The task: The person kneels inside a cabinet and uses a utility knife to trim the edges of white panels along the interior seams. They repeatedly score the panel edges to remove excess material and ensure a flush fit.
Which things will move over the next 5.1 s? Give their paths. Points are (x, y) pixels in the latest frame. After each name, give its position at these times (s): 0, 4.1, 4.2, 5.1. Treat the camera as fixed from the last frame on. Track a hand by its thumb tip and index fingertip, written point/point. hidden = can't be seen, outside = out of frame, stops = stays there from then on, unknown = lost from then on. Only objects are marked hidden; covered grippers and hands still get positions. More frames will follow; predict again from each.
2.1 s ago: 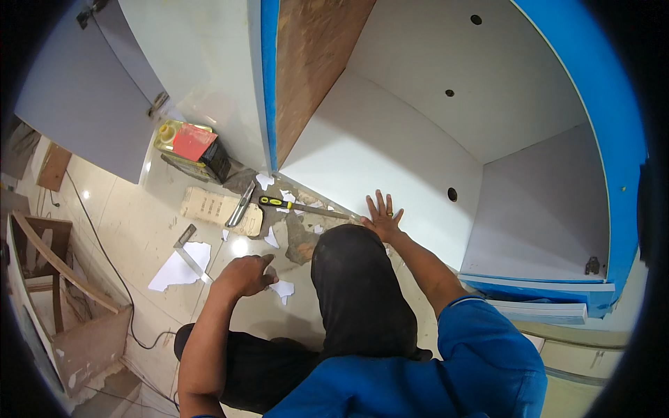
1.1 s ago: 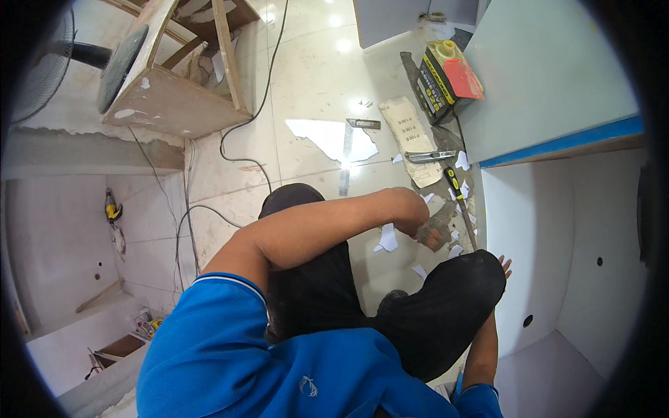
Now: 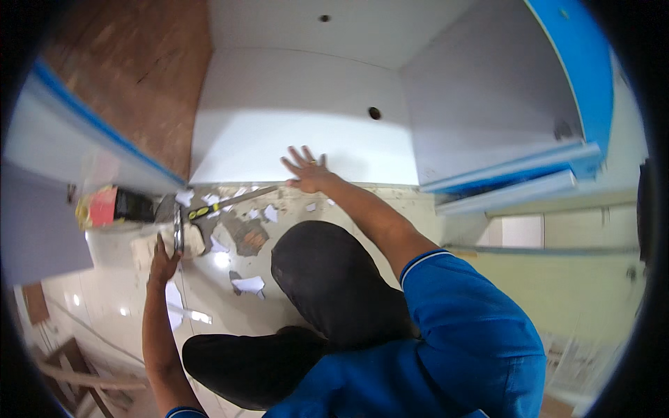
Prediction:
metal utility knife: (178, 230) (434, 142) (438, 149) hidden
left hand: (179, 252)/(157, 232) (425, 138)/(426, 133) (432, 145)/(433, 139) (426, 96)/(422, 88)

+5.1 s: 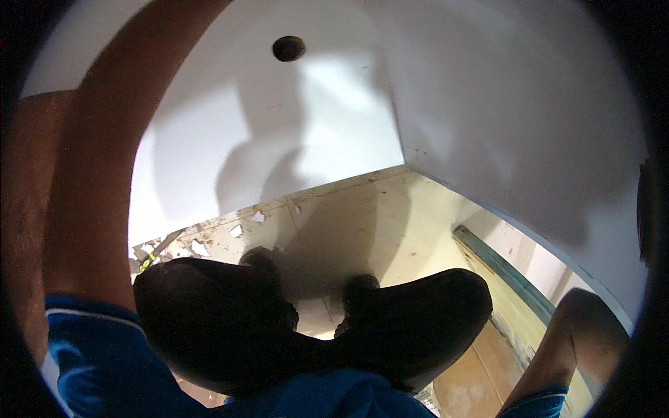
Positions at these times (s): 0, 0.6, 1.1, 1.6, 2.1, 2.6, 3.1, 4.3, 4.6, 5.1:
metal utility knife: hidden hidden (188, 43) (179, 43) (199, 38) (231, 6) (360, 44) (361, 46) (356, 38) (361, 47)
left hand: outside (184, 41)/(188, 28) (179, 58)/(181, 42) (178, 52)/(178, 36) (191, 50)/(187, 35) (223, 15)/(229, 6) (346, 38)/(364, 41) (347, 37)/(362, 39) (339, 24)/(355, 26) (349, 38)/(364, 39)
right hand: (436, 311)/(454, 247) (350, 223)/(338, 146) (300, 78)/(334, 50) (310, 64)/(350, 47) (339, 67)/(365, 54) (317, 62)/(346, 53) (312, 65)/(343, 59) (312, 58)/(343, 51) stops

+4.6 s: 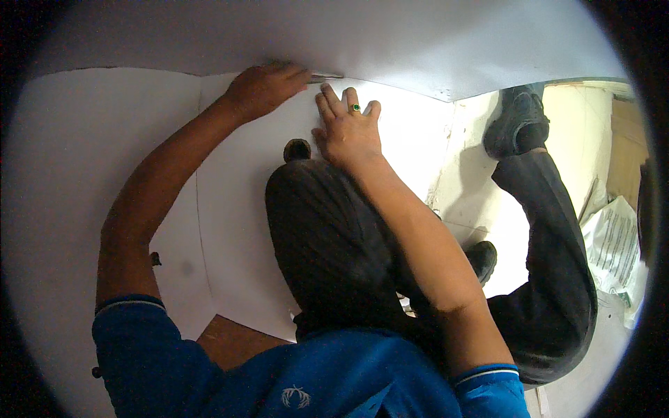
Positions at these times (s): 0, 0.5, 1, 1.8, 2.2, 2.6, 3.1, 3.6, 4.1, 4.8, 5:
metal utility knife: (313, 78) (325, 80) (289, 78) (324, 80) (310, 79) (293, 79) (320, 79) (263, 76) (276, 74) (313, 78) (322, 76)
left hand: (290, 89)/(298, 75) (311, 88)/(318, 74) (274, 88)/(280, 76) (309, 92)/(317, 75) (294, 89)/(295, 75) (285, 89)/(288, 74) (308, 91)/(313, 75) (256, 88)/(259, 73) (270, 85)/(269, 70) (308, 87)/(304, 73) (315, 85)/(310, 72)
right hand: (317, 129)/(320, 96) (321, 128)/(323, 94) (319, 130)/(321, 97) (319, 130)/(323, 98) (316, 131)/(320, 98) (318, 129)/(322, 98) (318, 129)/(322, 97) (314, 129)/(321, 94) (301, 126)/(308, 88) (313, 135)/(324, 99) (313, 135)/(324, 99)

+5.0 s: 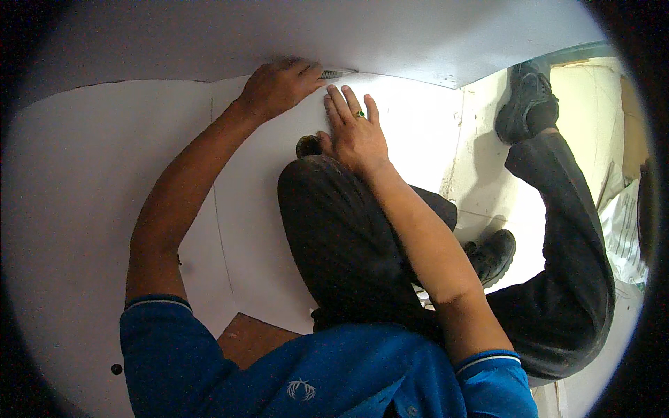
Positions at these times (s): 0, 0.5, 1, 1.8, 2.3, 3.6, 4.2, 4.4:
metal utility knife: (325, 74) (280, 79) (318, 77) (265, 77) (310, 76) (299, 79) (316, 77) (300, 77)
left hand: (319, 84)/(313, 72) (281, 91)/(282, 75) (308, 87)/(306, 72) (264, 86)/(257, 74) (301, 88)/(298, 74) (285, 92)/(283, 79) (306, 87)/(306, 71) (294, 88)/(294, 73)

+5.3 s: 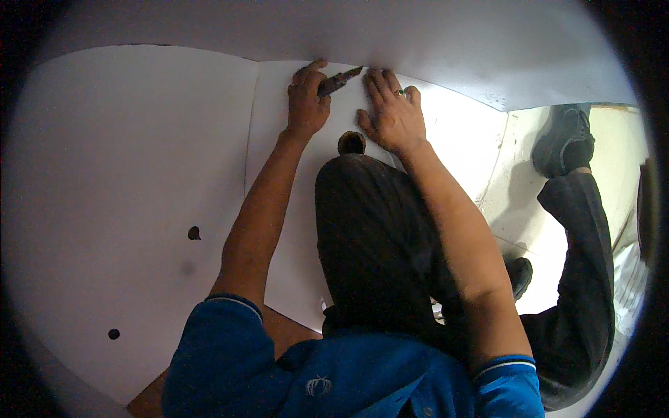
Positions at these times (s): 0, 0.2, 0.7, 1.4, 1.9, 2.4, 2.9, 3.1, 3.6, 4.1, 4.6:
metal utility knife: (333, 84) (332, 82) (314, 80) (334, 70) (310, 69) (365, 94) (392, 106) (341, 81) (280, 61) (267, 58) (278, 60)
left hand: (322, 95)/(322, 81) (326, 92)/(322, 81) (313, 89)/(308, 72) (316, 78)/(322, 63) (303, 77)/(302, 62) (359, 120)/(355, 94) (288, 102)/(272, 86) (289, 89)/(274, 72) (280, 85)/(265, 74) (281, 84)/(266, 73) (284, 86)/(272, 75)
right hand: (362, 112)/(368, 77) (363, 108)/(367, 77) (359, 123)/(361, 91) (358, 125)/(360, 91) (364, 122)/(365, 96) (361, 103)/(367, 108) (384, 113)/(389, 105) (343, 93)/(344, 73) (293, 69)/(290, 57) (278, 66)/(279, 59) (292, 68)/(294, 60)

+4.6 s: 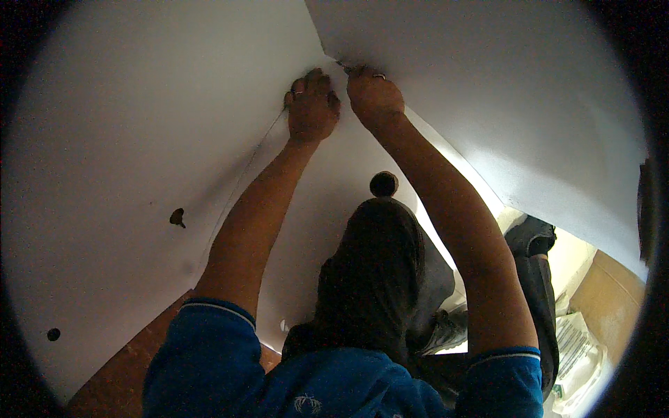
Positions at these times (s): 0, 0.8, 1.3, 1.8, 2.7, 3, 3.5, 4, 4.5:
metal utility knife: (349, 71) (405, 102) (463, 158) (483, 195) (486, 190) (487, 193) (488, 195) (486, 194) (465, 191)
left hand: (332, 96)/(326, 78) (333, 91)/(327, 75) (336, 89)/(332, 73) (425, 161)/(439, 151) (374, 74)/(356, 56) (371, 73)/(350, 55) (373, 74)/(353, 52) (370, 77)/(350, 54) (376, 93)/(375, 75)
right hand: (359, 87)/(362, 80) (411, 119)/(413, 109) (464, 169)/(468, 156) (487, 194)/(479, 190) (491, 196)/(482, 192) (491, 196)/(483, 193) (492, 197)/(484, 193) (489, 197)/(482, 193) (469, 192)/(471, 189)

